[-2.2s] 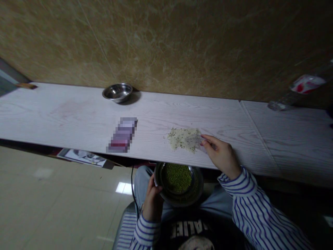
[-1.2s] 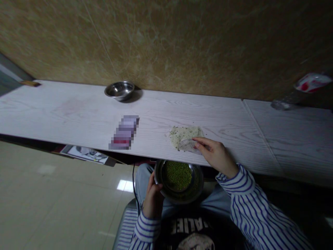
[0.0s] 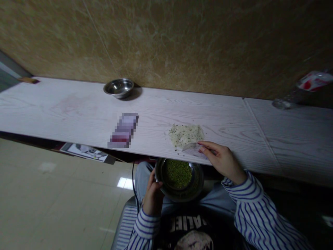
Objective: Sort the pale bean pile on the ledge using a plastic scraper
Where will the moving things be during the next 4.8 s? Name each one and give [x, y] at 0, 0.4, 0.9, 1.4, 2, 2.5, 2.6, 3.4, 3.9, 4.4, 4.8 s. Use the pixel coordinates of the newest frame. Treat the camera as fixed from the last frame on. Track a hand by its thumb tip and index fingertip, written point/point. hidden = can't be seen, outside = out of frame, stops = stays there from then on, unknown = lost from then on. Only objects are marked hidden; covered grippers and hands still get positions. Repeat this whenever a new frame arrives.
clear plastic protractor scraper: [193, 148] [184, 152] [188, 146] [186, 147] [184, 147] [176, 151] [179, 152] [190, 137] [189, 136] [188, 143] [189, 146]
right hand: [201, 148]/[195, 143] [193, 151]/[187, 147] [197, 146]/[191, 142] [196, 147]/[190, 143] [193, 147]/[187, 142] [184, 149]/[178, 145] [186, 150]/[181, 146] [201, 137]/[195, 133] [198, 137]/[193, 132] [198, 142]/[192, 138] [198, 146]/[193, 141]

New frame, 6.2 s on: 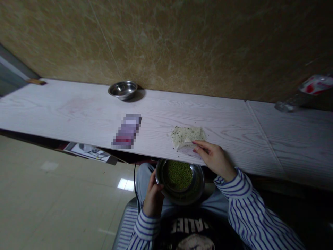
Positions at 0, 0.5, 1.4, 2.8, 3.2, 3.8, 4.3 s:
clear plastic protractor scraper: [187, 147] [188, 143] [195, 136] [183, 141] [179, 144] [196, 150] [180, 150]
right hand: [196, 148]/[190, 143] [196, 144]/[191, 140] [202, 136]/[198, 131] [191, 142]/[185, 138] [187, 142]/[180, 139] [204, 149]/[199, 145] [189, 150]/[184, 145]

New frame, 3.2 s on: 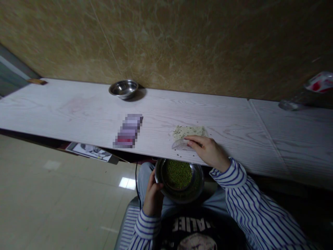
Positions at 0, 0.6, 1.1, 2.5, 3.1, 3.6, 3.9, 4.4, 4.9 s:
clear plastic protractor scraper: [181, 144] [198, 149] [182, 150] [221, 134] [225, 134] [229, 132] [229, 131] [228, 134] [222, 135]
steel bowl of green beans: [180, 180] [182, 180] [182, 180] [187, 197] [186, 183] [183, 177] [185, 178] [187, 180] [192, 182]
left hand: [161, 182]/[159, 166] [164, 181]/[162, 166] [164, 181]/[162, 165] [167, 202]/[166, 186] [171, 185]/[169, 173] [169, 174]/[168, 164] [170, 177]/[169, 163] [170, 180]/[167, 165] [177, 183]/[174, 168]
right hand: [189, 142]/[182, 139] [207, 149]/[201, 145] [191, 150]/[186, 145] [232, 137]/[227, 130] [233, 137]/[230, 128] [230, 132]/[231, 125] [230, 133]/[234, 125] [230, 136]/[232, 128] [230, 140]/[229, 130]

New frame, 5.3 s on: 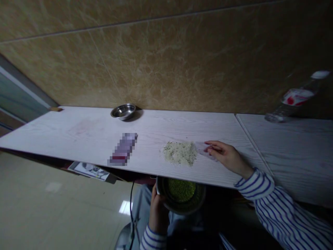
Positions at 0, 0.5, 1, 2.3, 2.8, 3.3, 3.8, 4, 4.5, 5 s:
clear plastic protractor scraper: [202, 148] [192, 152] [186, 154] [193, 132] [189, 140] [185, 146] [192, 144] [198, 146] [201, 148] [198, 156]
steel bowl of green beans: [181, 194] [181, 190] [184, 193] [186, 194] [187, 196] [186, 197] [187, 196] [187, 197] [187, 197] [190, 198]
left hand: [164, 193]/[162, 179] [163, 189]/[161, 175] [166, 192]/[164, 178] [170, 194]/[166, 180] [171, 197]/[168, 181] [169, 199]/[165, 184] [169, 198]/[165, 183] [170, 197]/[165, 181] [169, 196]/[165, 181] [173, 199]/[166, 181]
right hand: [207, 151]/[203, 144] [199, 152]/[195, 148] [193, 153]/[187, 150] [196, 134]/[194, 130] [193, 138]/[188, 135] [191, 146]/[185, 143] [198, 144]/[194, 140] [204, 146]/[200, 141] [204, 148]/[203, 143] [202, 157]/[200, 152]

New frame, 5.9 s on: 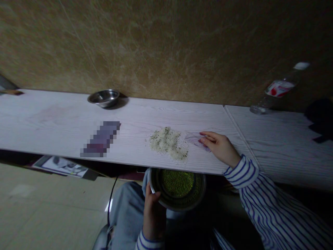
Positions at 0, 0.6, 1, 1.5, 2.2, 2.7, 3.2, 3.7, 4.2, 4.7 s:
clear plastic protractor scraper: [195, 138] [194, 151] [184, 155] [194, 141] [201, 150] [199, 152] [199, 151] [198, 148] [197, 153] [200, 157]
right hand: [200, 140]/[197, 135] [200, 151]/[194, 147] [190, 152]/[183, 149] [200, 140]/[196, 136] [209, 150]/[204, 146] [207, 153]/[203, 148] [204, 151]/[201, 146] [204, 148]/[201, 144] [203, 152]/[199, 148] [208, 157]/[204, 152]

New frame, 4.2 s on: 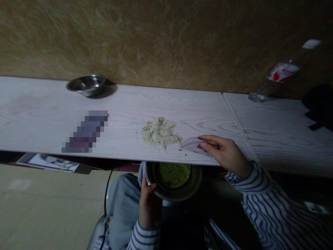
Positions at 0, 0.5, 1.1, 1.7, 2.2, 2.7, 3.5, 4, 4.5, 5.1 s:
clear plastic protractor scraper: [192, 144] [196, 148] [192, 150] [192, 141] [188, 137] [190, 139] [188, 146] [194, 140] [192, 142] [189, 147]
right hand: [199, 144]/[195, 139] [204, 148]/[200, 143] [200, 149]/[195, 144] [198, 141]/[194, 136] [193, 136]/[190, 132] [194, 138]/[191, 133] [195, 145]/[190, 141] [199, 139]/[197, 134] [197, 140]/[194, 136] [194, 145]/[191, 141]

